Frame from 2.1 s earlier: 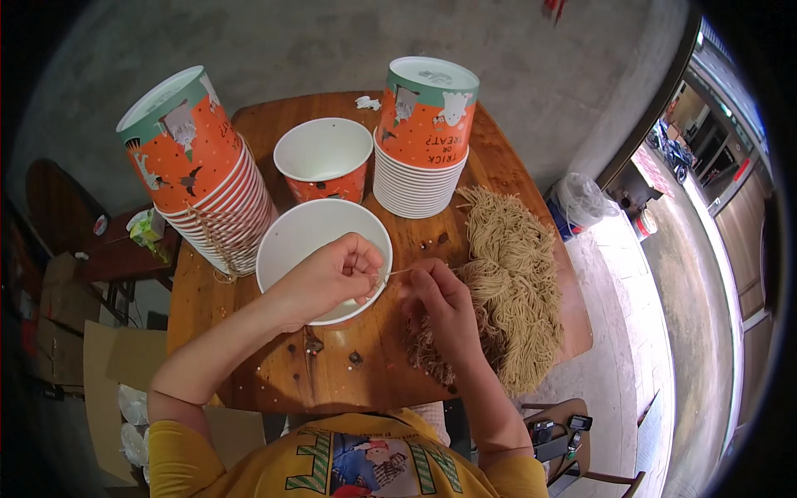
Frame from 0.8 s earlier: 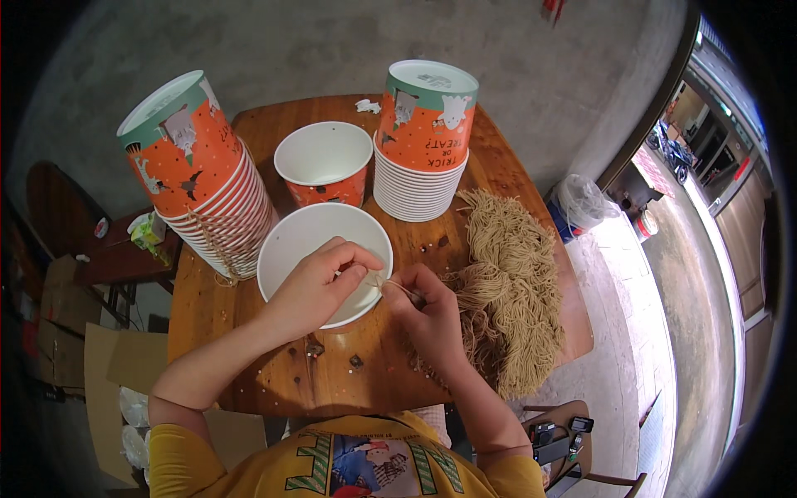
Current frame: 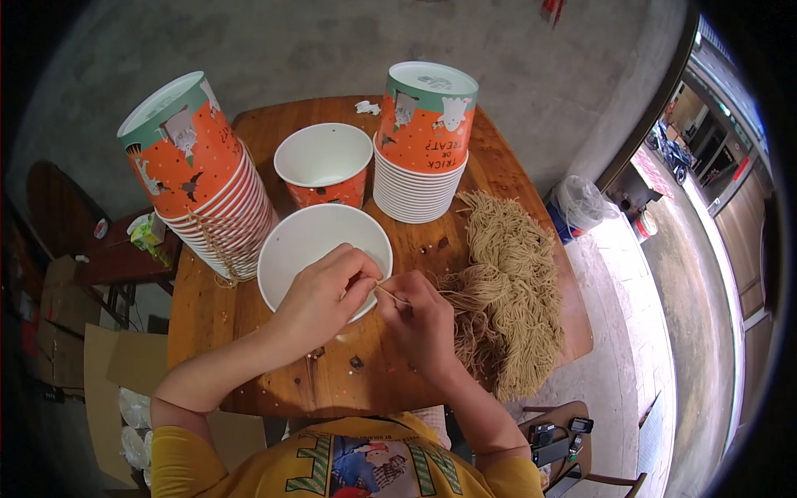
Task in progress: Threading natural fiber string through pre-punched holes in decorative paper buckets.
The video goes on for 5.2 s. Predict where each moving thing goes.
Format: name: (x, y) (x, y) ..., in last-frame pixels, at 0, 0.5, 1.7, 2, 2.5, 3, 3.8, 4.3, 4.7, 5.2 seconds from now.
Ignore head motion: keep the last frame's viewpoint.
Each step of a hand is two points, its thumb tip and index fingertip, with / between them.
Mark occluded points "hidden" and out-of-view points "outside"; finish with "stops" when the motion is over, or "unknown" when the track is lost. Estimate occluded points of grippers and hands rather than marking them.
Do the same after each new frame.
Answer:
orange Halloween paper bucket: (325, 264) (324, 265) (324, 264) (325, 264) (325, 264) (324, 264) (324, 264) (323, 265) (325, 264) (360, 245)
strand of tan twine: (387, 293) (391, 284) (390, 290) (392, 291) (386, 292) (384, 296) (379, 305) (379, 309) (385, 311) (358, 332)
left hand: (370, 284)/(368, 278) (375, 285)/(375, 260) (378, 285)/(378, 255) (378, 290)/(382, 258) (369, 288)/(370, 277) (370, 290)/(370, 281) (370, 293)/(366, 290) (375, 303)/(369, 299) (349, 335)/(349, 325) (348, 319)/(362, 320)
right hand: (379, 296)/(388, 287) (388, 289)/(395, 290) (396, 301)/(401, 287) (393, 297)/(400, 286) (392, 297)/(398, 295) (390, 302)/(393, 299) (380, 315)/(383, 314) (380, 317)/(387, 311) (385, 342)/(397, 329) (364, 365)/(364, 357)

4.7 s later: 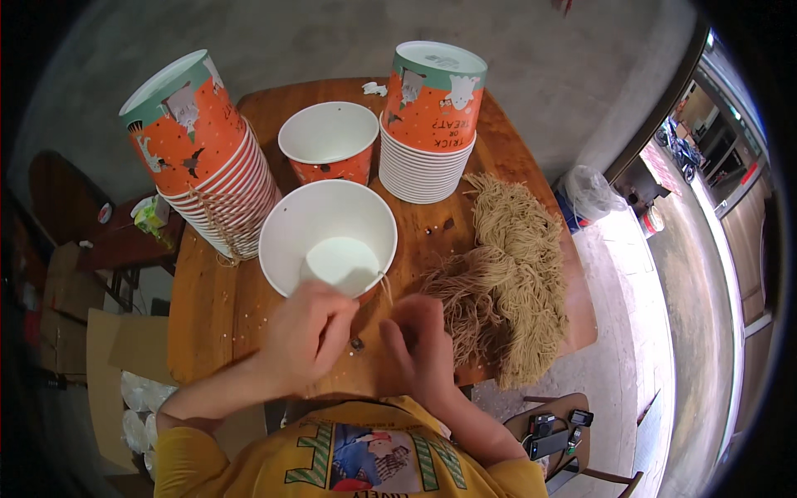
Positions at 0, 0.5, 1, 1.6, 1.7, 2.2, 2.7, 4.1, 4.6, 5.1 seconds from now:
orange Halloween paper bucket: (327, 243) (364, 224) (370, 223) (379, 222) (386, 227) (384, 222) (383, 217) (331, 255) stops
strand of tan twine: (387, 291) (359, 312) (358, 312) (354, 324) (355, 322) (345, 318) (345, 346) (393, 251) stops
left hand: (349, 314)/(350, 304) (349, 298)/(363, 300) (356, 302)/(366, 307) (350, 276)/(360, 280) (351, 273)/(359, 277) (347, 263)/(352, 271) (410, 307)/(413, 266) (378, 346)/(370, 347) (370, 340)/(362, 334) (351, 320)/(344, 308)
right hand: (386, 323)/(399, 310) (364, 346)/(364, 337) (362, 350)/(359, 337) (356, 369)/(353, 356) (356, 368)/(353, 354) (349, 369)/(341, 354) (348, 423)/(342, 410) (452, 255)/(436, 256) (383, 342)/(379, 319) (389, 325)/(404, 329)

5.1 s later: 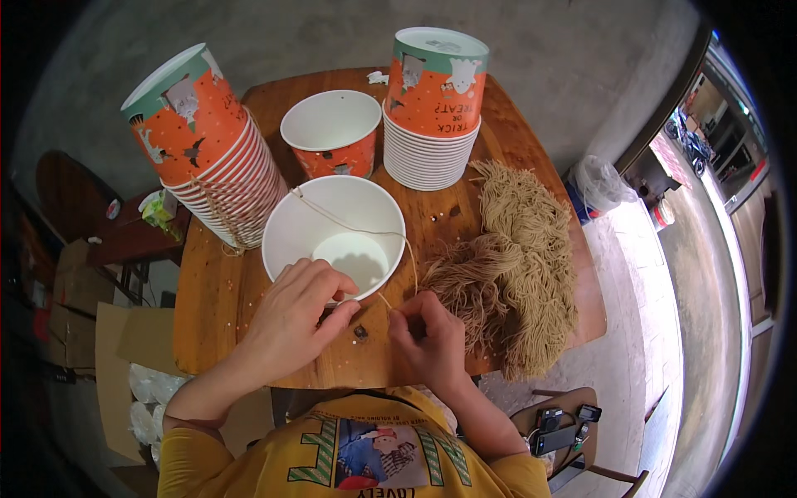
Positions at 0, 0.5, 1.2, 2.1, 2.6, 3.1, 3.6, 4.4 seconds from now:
strand of tan twine: (398, 235) (399, 234) (394, 232) (387, 248) (396, 248) (402, 269) (398, 276) (392, 278)
left hand: (351, 306)/(344, 294) (357, 307)/(350, 296) (374, 286)/(368, 289) (390, 284)/(391, 284) (393, 281)/(392, 286) (392, 282)/(394, 285) (380, 285)/(392, 273) (377, 296)/(393, 275)
right hand: (391, 313)/(406, 316) (382, 308)/(395, 310) (378, 304)/(391, 295) (398, 256)/(399, 248) (410, 288)/(415, 273) (400, 301)/(401, 290) (400, 301)/(396, 290) (396, 297)/(406, 284)

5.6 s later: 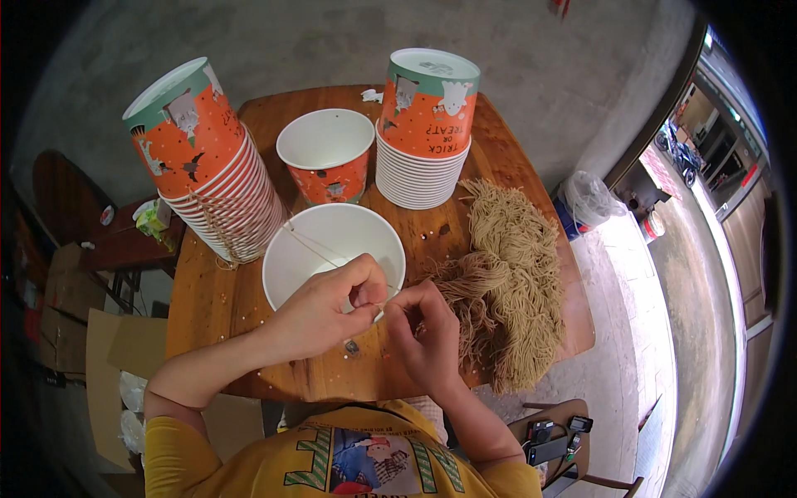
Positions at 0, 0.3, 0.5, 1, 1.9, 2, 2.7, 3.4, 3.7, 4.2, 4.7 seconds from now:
orange Halloween paper bucket: (334, 266) (333, 267) (335, 266) (334, 267) (334, 264) (335, 266) (333, 263) (354, 249) (370, 247) (377, 243) (351, 269)
strand of tan twine: (385, 298) (386, 298) (389, 299) (387, 299) (387, 305) (386, 307) (360, 283) (352, 279) (372, 279) (389, 245) (389, 245)
left hand: (372, 313)/(372, 299) (376, 310)/(388, 279) (379, 310)/(388, 277) (378, 312)/(387, 276) (376, 304)/(379, 295) (376, 302)/(376, 299) (349, 311)/(351, 300) (347, 321)/(358, 325) (340, 302)/(348, 309) (328, 295)/(334, 302) (305, 316)/(263, 255)
right hand: (387, 311)/(398, 307) (393, 307)/(401, 301) (396, 306)/(404, 298) (401, 315)/(400, 307) (397, 323)/(401, 314) (394, 325)/(399, 318) (384, 337)/(392, 332) (363, 375)/(360, 367) (363, 383)/(350, 374) (368, 341)/(360, 323) (418, 219)/(416, 223)

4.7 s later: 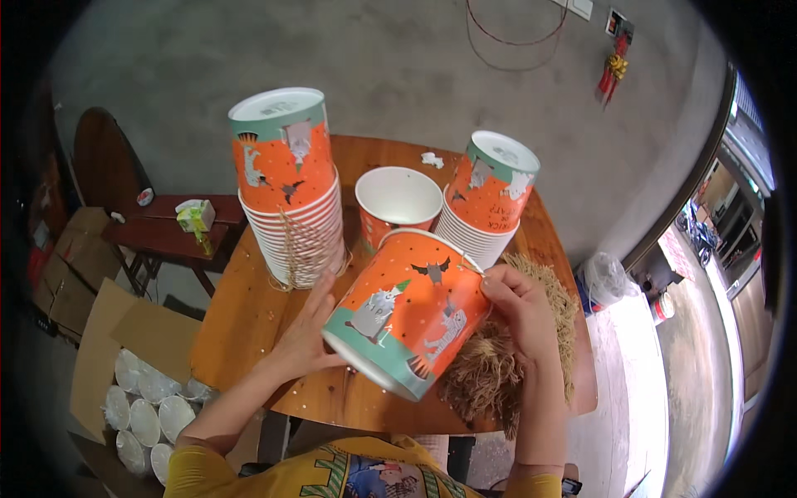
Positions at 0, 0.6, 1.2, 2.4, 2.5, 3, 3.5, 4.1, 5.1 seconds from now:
orange Halloween paper bucket: (408, 314) (263, 103) (286, 65) (281, 147) (279, 148) (288, 146) stops
orange Halloween paper bucket: (398, 205) (398, 205) (398, 205) (398, 205) (398, 205) (395, 211) (414, 257) stops
strand of tan twine: (401, 232) (379, 173) (352, 103) (320, 189) (320, 189) hidden hidden hidden hidden
strand of tan twine: hidden hidden hidden hidden hidden hidden hidden (509, 320) (405, 287)
left hand: (353, 348)/(337, 286) (216, 166)/(159, 50) (267, 57)/(220, 16) (271, 157)/(225, 111) (261, 164)/(220, 123) (376, 233)/(390, 217) (393, 298)/(415, 282) (492, 336)/(497, 317) (376, 194)/(386, 197)
right hand: (482, 282)/(478, 285) (416, 137)/(402, 137) (390, 104)/(373, 96) (359, 185)/(355, 167) (390, 196)/(384, 181) (521, 304)/(511, 301) (509, 368)/(510, 361) (521, 323)/(522, 318) (514, 337)/(512, 335)

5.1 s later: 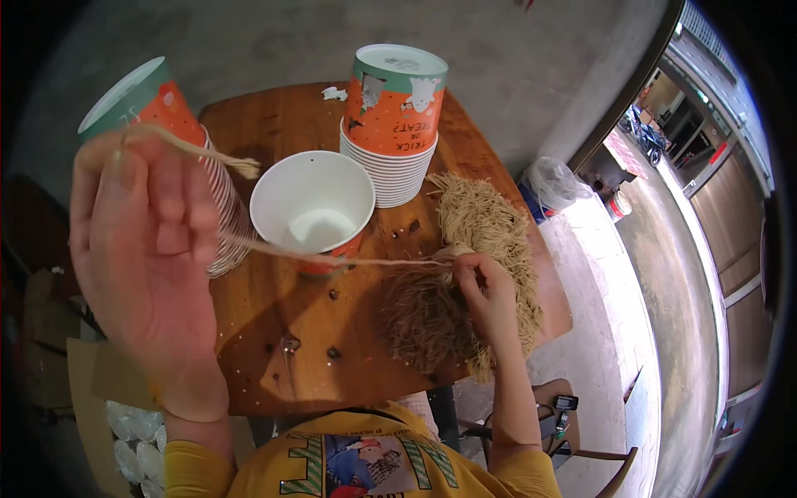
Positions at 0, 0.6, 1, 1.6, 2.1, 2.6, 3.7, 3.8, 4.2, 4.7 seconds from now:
orange Halloween paper bucket: (313, 213) (313, 213) (313, 213) (313, 213) (313, 213) (315, 218) (290, 235) (293, 234) (291, 235) (298, 237)
strand of tan twine: (293, 255) (349, 287) (330, 299) (327, 297) (329, 299) (338, 270) (340, 264) (342, 263) (331, 251) (344, 249)
left hand: (162, 170)/(181, 167) (353, 323)/(348, 323) (331, 305)/(313, 288) (323, 292)/(311, 292) (325, 293)/(314, 294) (306, 268)/(316, 250) (330, 258)/(323, 263) (328, 248)/(320, 251) (335, 257)/(340, 240) (337, 254)/(340, 248)
right hand: (460, 272)/(457, 271) (352, 293)/(335, 298) (343, 310)/(344, 309) (338, 302)/(340, 288) (334, 307)/(341, 303) (343, 280)/(349, 278) (339, 273)/(346, 272) (343, 272)/(350, 271) (341, 257)/(342, 260) (355, 253)/(352, 253)

